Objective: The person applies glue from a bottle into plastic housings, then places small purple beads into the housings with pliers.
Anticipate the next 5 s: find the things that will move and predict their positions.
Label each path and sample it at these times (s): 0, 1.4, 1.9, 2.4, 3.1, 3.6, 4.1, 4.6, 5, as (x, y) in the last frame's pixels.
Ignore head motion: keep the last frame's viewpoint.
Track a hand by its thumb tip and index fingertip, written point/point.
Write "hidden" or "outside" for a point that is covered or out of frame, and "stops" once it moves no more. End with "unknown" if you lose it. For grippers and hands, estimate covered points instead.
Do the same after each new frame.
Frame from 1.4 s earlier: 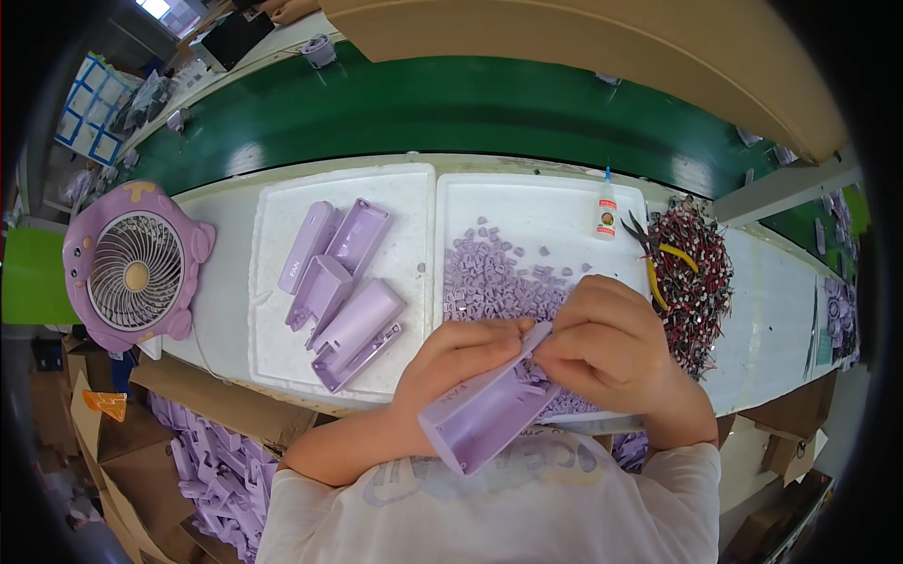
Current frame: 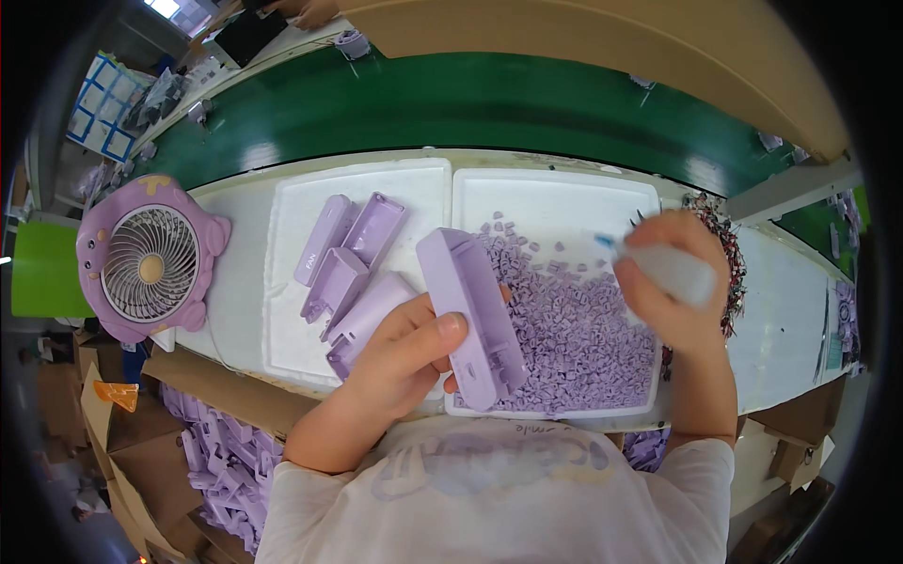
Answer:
purple plastic housing: (471, 316) (492, 330) (486, 315) (484, 312) (499, 324) (481, 322) (505, 328) (506, 334) (511, 343)
glue bottle with blue nozzle: (666, 271) (629, 364) (673, 299) (606, 206) stops
small wired component: hidden hidden hidden hidden (668, 246) (676, 227) (557, 331) (549, 325) (523, 306)
left hand: (450, 317)/(501, 299) (485, 331)/(520, 301) (489, 343)/(505, 283) (482, 375)/(472, 266) (474, 333)/(501, 282) (461, 336)/(512, 300) (499, 343)/(545, 310) (487, 340)/(542, 318) (489, 340)/(549, 322)
right hand: (616, 273)/(632, 245) (578, 391)/(566, 361) (609, 310)/(619, 282) (630, 220)/(623, 206) (679, 255)/(675, 244) (690, 241)/(685, 222) (576, 335)/(568, 318) (571, 331)/(572, 321) (545, 314)/(546, 301)

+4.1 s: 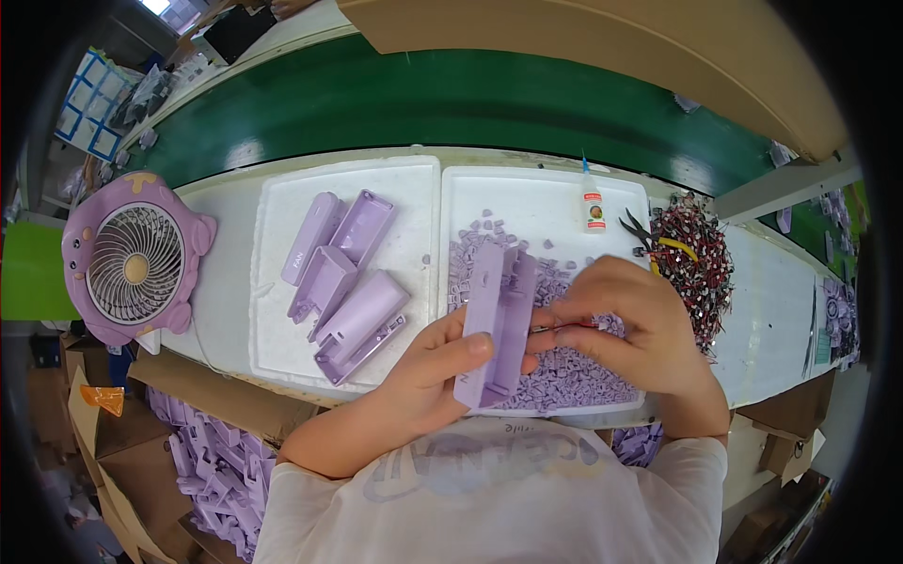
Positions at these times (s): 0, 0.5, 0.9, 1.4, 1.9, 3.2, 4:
purple plastic housing: (495, 326) (501, 332) stops
small wired component: (547, 329) (539, 322) (514, 304) stops
left hand: (490, 341)/(535, 308) (478, 338)/(531, 316) (480, 338)/(539, 319) (477, 334)/(538, 318) (477, 334)/(540, 324) (478, 319)/(533, 320) (476, 313)/(530, 320)
right hand: (566, 332)/(559, 315) (562, 328)/(563, 318) (536, 311)/(536, 298) stops

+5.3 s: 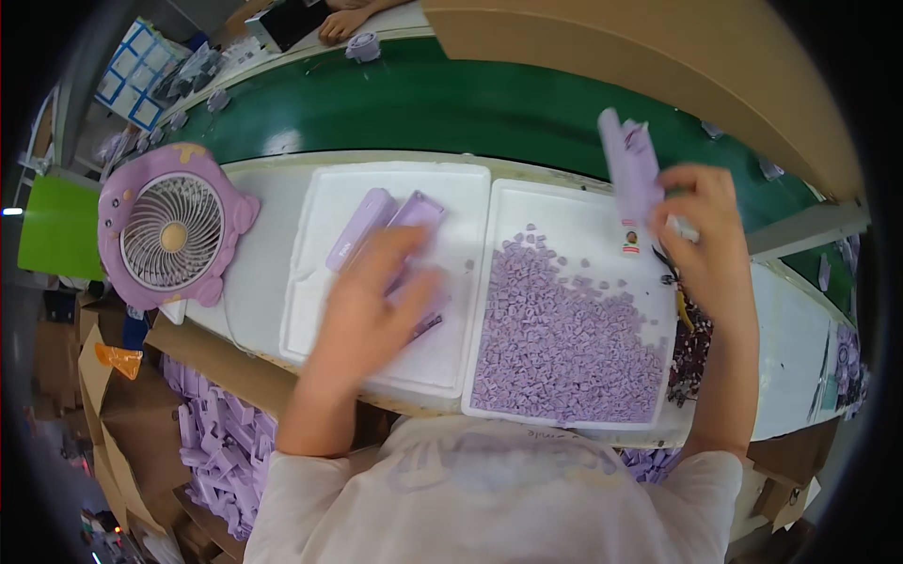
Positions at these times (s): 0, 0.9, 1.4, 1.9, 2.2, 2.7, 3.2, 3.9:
purple plastic housing: (631, 165) (696, 177) stops
purple plastic housing: (358, 227) (470, 322) (505, 334) (504, 339) (499, 344) (509, 357) (520, 362) (548, 354)
left hand: (435, 281)/(430, 238) (475, 363)/(501, 290) (489, 302)/(539, 315) (507, 311)/(548, 322) (495, 305)/(538, 327) (494, 312)/(536, 324) (496, 331)/(533, 319) (549, 408)/(554, 314)
right hand: (662, 234)/(666, 221) (603, 278)/(595, 261) (588, 277)/(592, 273) (569, 325)/(567, 310) (576, 335)/(569, 322) (580, 334)/(569, 318) (580, 326)/(582, 315) (558, 350)/(572, 340)

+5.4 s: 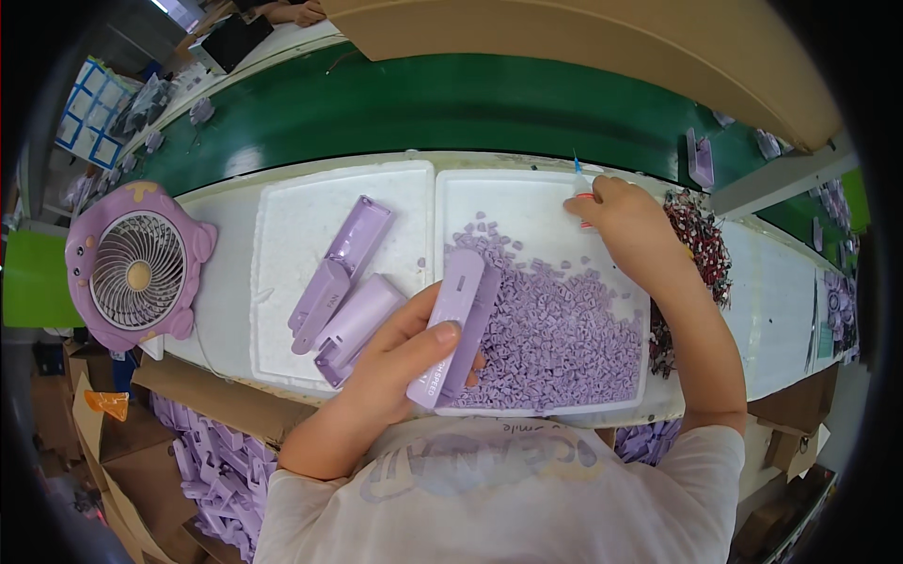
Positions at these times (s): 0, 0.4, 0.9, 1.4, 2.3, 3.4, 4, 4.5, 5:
purple plastic housing: (454, 329) (451, 333) (468, 352) (471, 353) (469, 345) (462, 346) (475, 352) (469, 337) (460, 337)
glue bottle with blue nozzle: (584, 200) (630, 269) (604, 331) (603, 327) (621, 326) (592, 205) stops
left hand: (453, 325)/(474, 288) (442, 332)/(470, 287) (472, 358)/(492, 296) (476, 358)/(492, 295) (473, 352)/(487, 293) (456, 387)/(491, 314) (480, 375)/(496, 325) (458, 352)/(482, 303) (482, 374)/(476, 307)
right hand: (601, 217)/(586, 203) (579, 263)/(593, 243) (563, 351)/(557, 304) (557, 343)/(558, 302) (567, 324)/(573, 291) (538, 351)/(527, 323) (578, 267)/(580, 266) (571, 265)/(575, 260) (529, 346)/(531, 332)

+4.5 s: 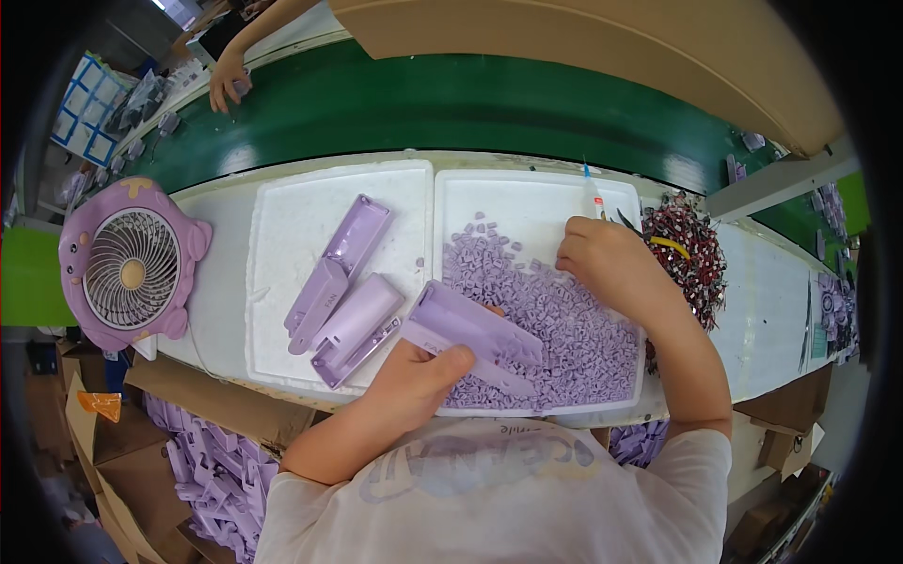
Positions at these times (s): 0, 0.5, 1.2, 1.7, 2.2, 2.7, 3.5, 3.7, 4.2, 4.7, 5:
purple plastic housing: (471, 337) (462, 337) (476, 373) (463, 313) (449, 314) (451, 330) (455, 330) (455, 330) (453, 329) (445, 326) (432, 314)
glue bottle with blue nozzle: (593, 202) (593, 202) (593, 202) (597, 203) (617, 233) (605, 352) (605, 350) (604, 350) (601, 351) (655, 300) (603, 205)
left hand: (461, 352)/(483, 303) (485, 374)/(477, 307) (513, 415)/(494, 317) (453, 298)/(472, 279) (423, 294)/(465, 268) (428, 309)/(467, 272) (428, 307)/(464, 265) (427, 304)/(464, 264) (428, 303)/(467, 267) (421, 309)/(461, 273) (423, 352)/(426, 276)
right hand: (569, 266)/(573, 261) (531, 346)/(533, 331) (530, 345)/(534, 327) (611, 232)/(597, 219) (595, 237)/(598, 220) (535, 380)/(546, 351) (527, 378)/(541, 353) (527, 379)/(541, 354) (530, 379)/(542, 359) (581, 306)/(594, 287) (619, 224)/(603, 204)

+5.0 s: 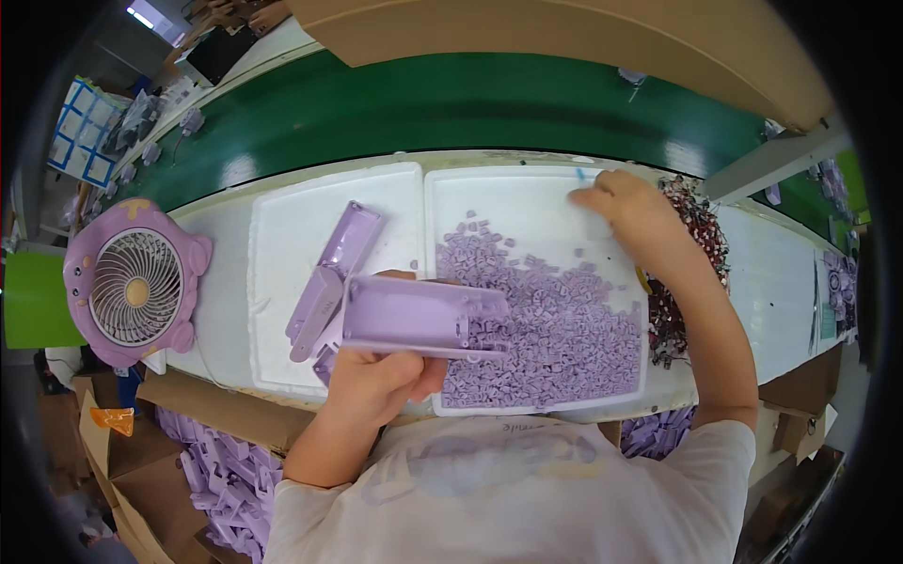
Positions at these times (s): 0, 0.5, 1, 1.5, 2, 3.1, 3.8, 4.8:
purple plastic housing: (420, 317) (461, 332) (468, 333) (489, 338) (486, 332) (484, 323) (480, 307) (581, 115)
purple plastic housing: (315, 312) (315, 312) (315, 312) (315, 312) (315, 312) (315, 312) (315, 312) (334, 312)
glue bottle with blue nozzle: (593, 195) (585, 219) (585, 219) (585, 219) (585, 219) (585, 219) (585, 219) hidden
small wired component: hidden hidden (622, 233) (495, 305) (488, 300) (481, 293) (471, 281) hidden
left hand: (412, 356)/(414, 280) (388, 313)/(433, 317) (438, 328)/(457, 305) (475, 333)/(496, 301) (470, 325)/(490, 305) (461, 312)/(487, 300) (440, 292)/(488, 284) (357, 345)/(329, 281)
right hand: (614, 212)/(595, 193) (648, 257)/(649, 239) (632, 247)/(631, 239) (520, 313)/(519, 305) (511, 313)/(514, 312) (503, 302)/(504, 295) (525, 329)/(518, 298) (530, 222)/(523, 206)

